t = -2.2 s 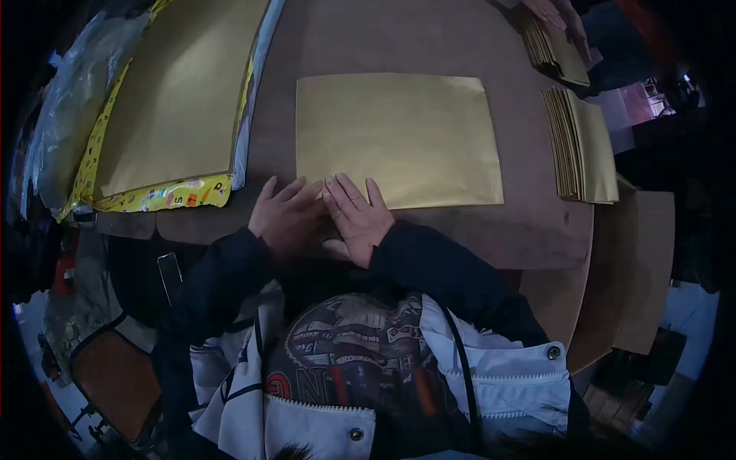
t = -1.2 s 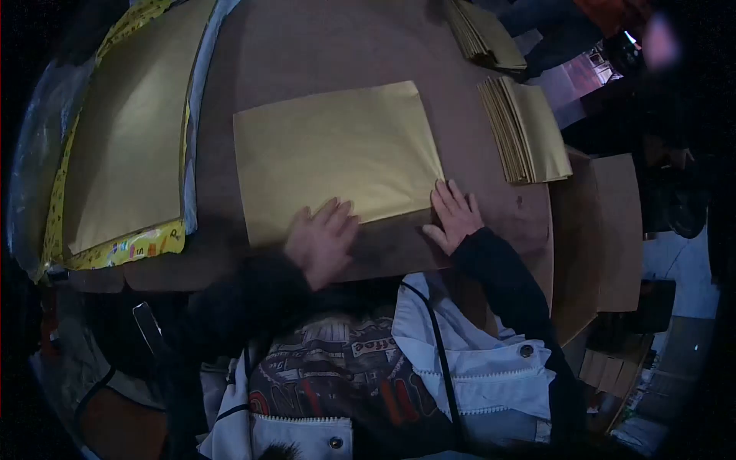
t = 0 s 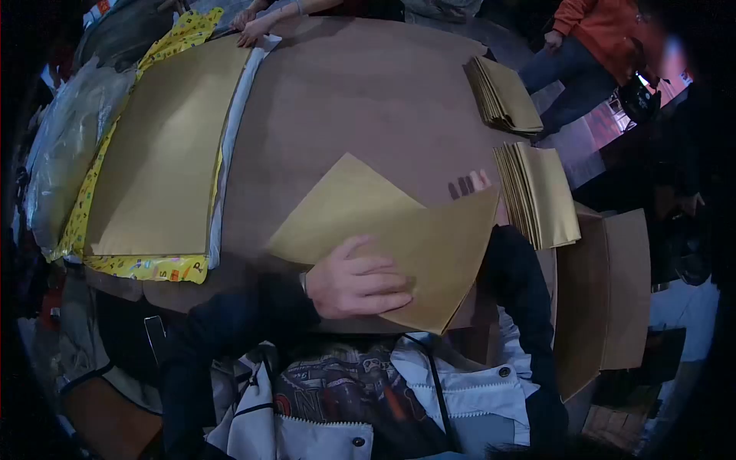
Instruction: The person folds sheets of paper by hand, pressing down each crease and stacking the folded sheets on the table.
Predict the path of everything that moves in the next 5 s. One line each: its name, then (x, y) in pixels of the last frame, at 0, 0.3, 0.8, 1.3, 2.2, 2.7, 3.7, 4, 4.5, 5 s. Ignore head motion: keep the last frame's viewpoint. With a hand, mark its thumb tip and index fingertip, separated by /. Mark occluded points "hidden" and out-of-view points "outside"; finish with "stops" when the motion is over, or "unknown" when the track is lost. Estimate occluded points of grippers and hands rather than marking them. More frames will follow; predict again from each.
gold paper sheet: (385, 239) (375, 261) (371, 271) (369, 245) (373, 220) (375, 224) (378, 226) (377, 225) (368, 225) (365, 226)
left hand: (376, 303)/(406, 294) (345, 326)/(369, 321) (308, 313)/(317, 295) (304, 290)/(304, 267) (305, 254)/(295, 216) (310, 248)/(307, 226) (321, 186)/(321, 174) (322, 187)/(322, 174) (320, 184)/(315, 175) (320, 180)/(314, 178)
right hand: (457, 204)/(469, 172) (428, 250)/(422, 236) (443, 289)/(431, 281) (438, 262)/(438, 260) (436, 243)/(440, 252) (437, 248)/(444, 259) (437, 254)/(442, 252) (437, 252)/(444, 234) (370, 215)/(380, 186) (370, 216)/(378, 185)

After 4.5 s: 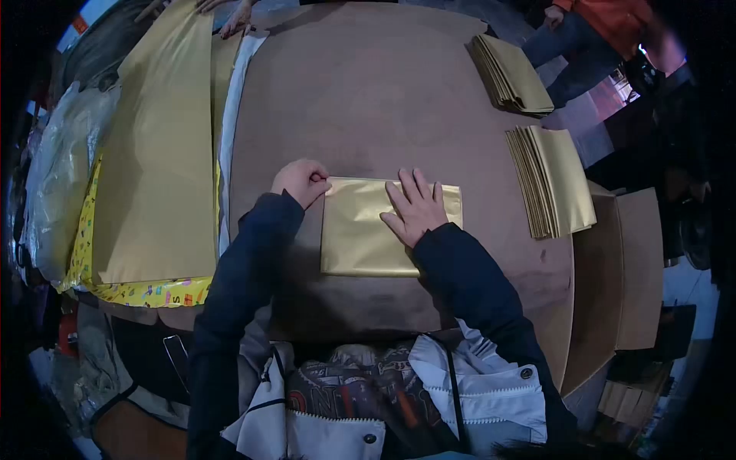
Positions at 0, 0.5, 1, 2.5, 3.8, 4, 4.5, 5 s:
left hand: (328, 187)/(322, 178) (327, 182)/(321, 180) (326, 175)/(320, 174) (346, 204)/(344, 172) (350, 254)/(357, 221) (409, 265)/(415, 235) (379, 271)/(382, 233) (341, 269)/(340, 232)
right hand: (385, 216)/(392, 183) (384, 217)/(390, 183) (389, 213)/(390, 186) (404, 214)/(423, 179) (424, 305)/(443, 262) (424, 305)/(443, 262) (424, 306)/(444, 261) (352, 311)/(355, 265)

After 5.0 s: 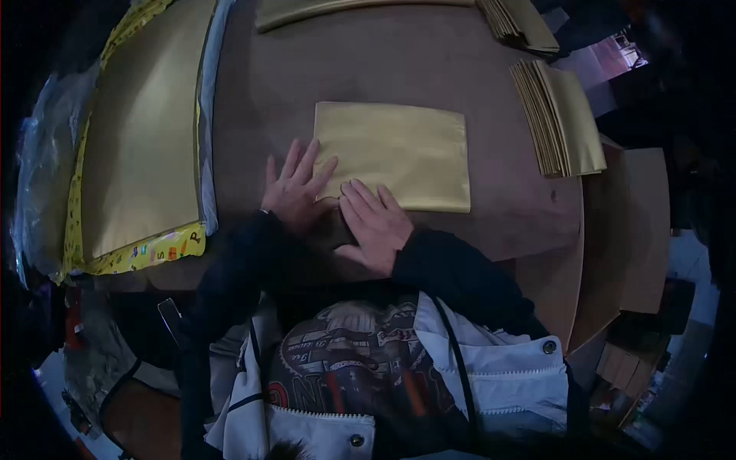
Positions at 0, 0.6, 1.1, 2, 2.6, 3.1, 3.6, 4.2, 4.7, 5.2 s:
gold paper sheet: (393, 155) (392, 157) (391, 157) (398, 165) (577, 109) (572, 118) stops
left hand: (334, 203)/(332, 161) (320, 206)/(316, 160) (311, 209)/(306, 162) (310, 209)/(299, 161) (307, 206)/(296, 165) (309, 204)/(298, 163) (308, 205)/(299, 163) (169, 208)/(162, 201) (170, 199)/(165, 199) (172, 210)/(170, 209)
right hand: (348, 248)/(350, 196) (435, 251)/(446, 211) (471, 225)/(484, 197) (450, 141)/(457, 134) (613, 141)/(617, 146) (599, 150)/(600, 158) (594, 155)/(599, 156) (534, 97)/(539, 84) (224, 184)/(204, 174) (203, 181)/(183, 174)

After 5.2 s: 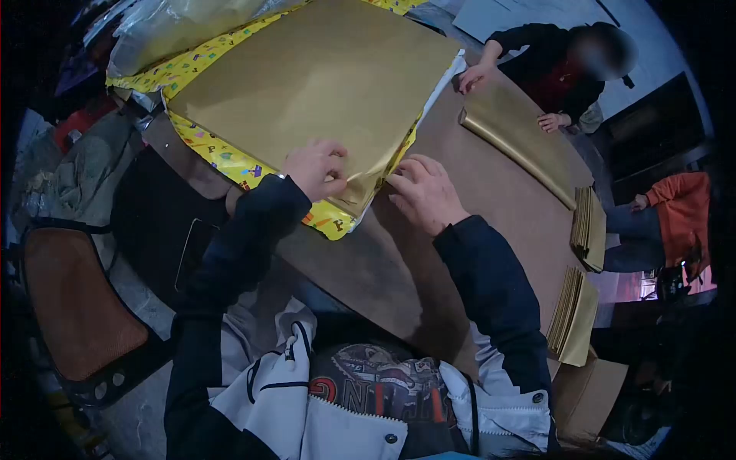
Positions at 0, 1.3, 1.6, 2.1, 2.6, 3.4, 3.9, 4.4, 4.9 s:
gold paper sheet: (322, 86) (325, 88) (324, 93) (323, 95) (321, 95) (332, 75) (339, 148) (349, 159) (363, 165)
left hand: (340, 184)/(336, 181) (336, 181)/(334, 175) (336, 178)/(333, 172) (338, 173)/(339, 165) (338, 174)/(331, 164) (333, 147)/(351, 132) (384, 304)/(402, 285) (283, 72)/(275, 67) (297, 59)/(277, 65)
right hand: (396, 199)/(391, 179) (382, 190)/(374, 172) (385, 213)/(375, 197) (352, 228)/(341, 205) (383, 204)/(380, 180) (431, 157)/(436, 147) (467, 161)/(457, 174) (466, 175)/(459, 188) (475, 161)/(466, 174)

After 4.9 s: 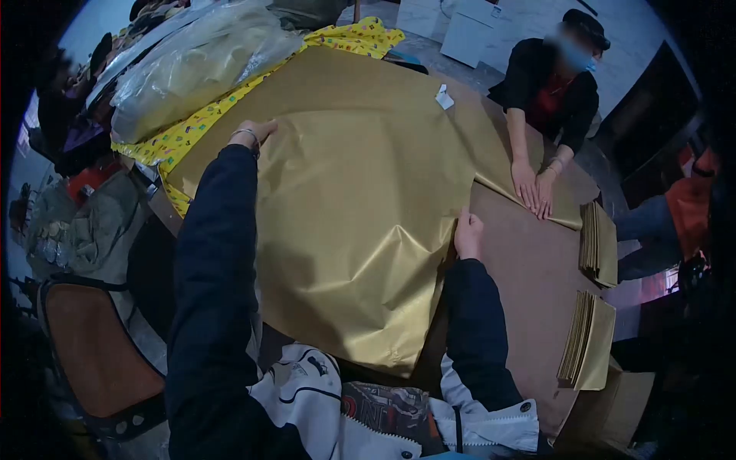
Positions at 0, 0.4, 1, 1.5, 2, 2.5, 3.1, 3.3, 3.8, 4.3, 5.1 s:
gold paper sheet: (362, 219) (371, 223) (562, 216) (585, 296) (572, 287) (605, 299) (500, 323) (497, 319) (525, 307) (590, 254) (499, 311)
left hand: (277, 128)/(262, 134) (265, 113)/(263, 122) (437, 2)/(446, 30) (461, 203)/(451, 218) (492, 168)/(492, 171) (430, 192)/(438, 183) (402, 291)/(399, 295) (404, 293)/(403, 294) (465, 197)/(453, 210) (508, 110)/(500, 124) (397, 266)/(396, 276)
right hand: (464, 207)/(457, 220) (504, 208)/(495, 221) (694, 253)/(680, 252) (679, 329)/(675, 312) (684, 317)/(674, 308) (656, 368)/(650, 355) (561, 378)/(550, 386) (563, 369)/(549, 380) (616, 327)/(606, 338) (674, 309)/(663, 312) (554, 371)/(549, 380)

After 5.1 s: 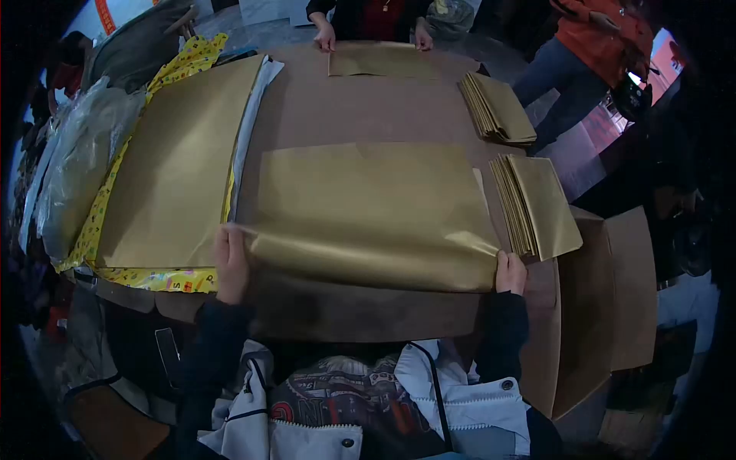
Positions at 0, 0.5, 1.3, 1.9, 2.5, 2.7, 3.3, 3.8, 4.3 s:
gold paper sheet: (370, 219) (379, 233) (371, 250) (371, 259) (381, 206) (376, 194) (356, 229) (383, 237) (380, 216)
left hand: (232, 227)/(240, 236) (264, 280)/(254, 264) (258, 288)/(253, 280) (250, 342)/(255, 323) (171, 177)/(177, 147) (150, 158)/(151, 120) (227, 114)/(230, 105) (284, 154)/(285, 155) (278, 145)/(268, 141)
right hand: (502, 252)/(505, 264) (506, 277)/(507, 287) (497, 286)/(504, 293) (510, 297)/(513, 288) (627, 184)/(628, 183) (658, 178)/(659, 177) (555, 101)/(566, 105) (499, 155)/(508, 162) (482, 194)/(485, 198)

